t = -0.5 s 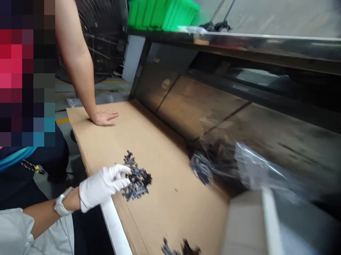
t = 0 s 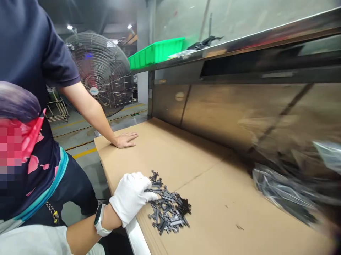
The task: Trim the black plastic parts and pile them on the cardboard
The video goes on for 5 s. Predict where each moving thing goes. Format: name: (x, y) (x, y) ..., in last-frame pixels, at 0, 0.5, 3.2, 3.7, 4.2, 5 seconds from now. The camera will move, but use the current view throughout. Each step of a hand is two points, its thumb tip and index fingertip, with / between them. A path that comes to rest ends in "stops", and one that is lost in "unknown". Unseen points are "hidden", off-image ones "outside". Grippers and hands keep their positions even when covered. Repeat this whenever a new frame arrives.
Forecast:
left hand: (157, 198)/(147, 192) outside unknown

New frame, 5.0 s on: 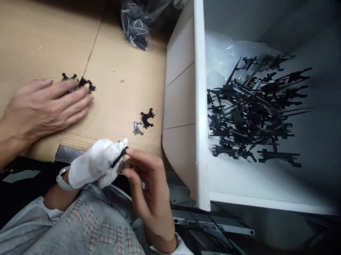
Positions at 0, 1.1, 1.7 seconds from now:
black plastic part: (119, 157) (120, 162) (121, 165)
right hand: (122, 170)/(124, 151) (121, 167)/(120, 151) (123, 176)/(126, 157)

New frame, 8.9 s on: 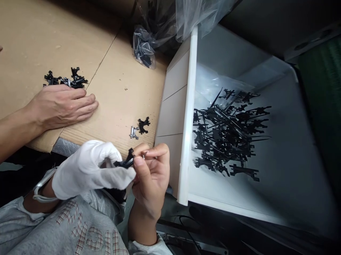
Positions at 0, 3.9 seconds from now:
metal utility knife: (144, 156) (134, 190)
left hand: (128, 162)/(118, 170) (119, 114)/(120, 113)
right hand: (134, 154)/(147, 157) (137, 172)/(132, 169)

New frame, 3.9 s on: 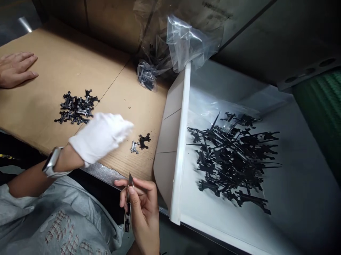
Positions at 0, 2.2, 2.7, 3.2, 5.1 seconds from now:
metal utility knife: (128, 203) (123, 186) (123, 185) (122, 182) (125, 180)
black plastic part: (135, 147) hidden hidden (113, 177) hidden
right hand: (133, 185)/(128, 182) (117, 190)/(129, 171) (116, 189)/(129, 171) (114, 184)/(121, 169) (115, 180)/(124, 161)

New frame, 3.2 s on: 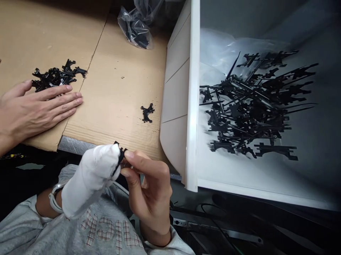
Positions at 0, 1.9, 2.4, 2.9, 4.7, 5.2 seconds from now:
metal utility knife: (126, 164) (129, 161) (126, 158) (154, 164) (129, 180) (133, 187)
right hand: (119, 167)/(120, 152) (120, 163)/(121, 142) (120, 159)/(116, 152) (125, 160)/(130, 143) (98, 188)/(116, 179) (106, 182)/(114, 174)

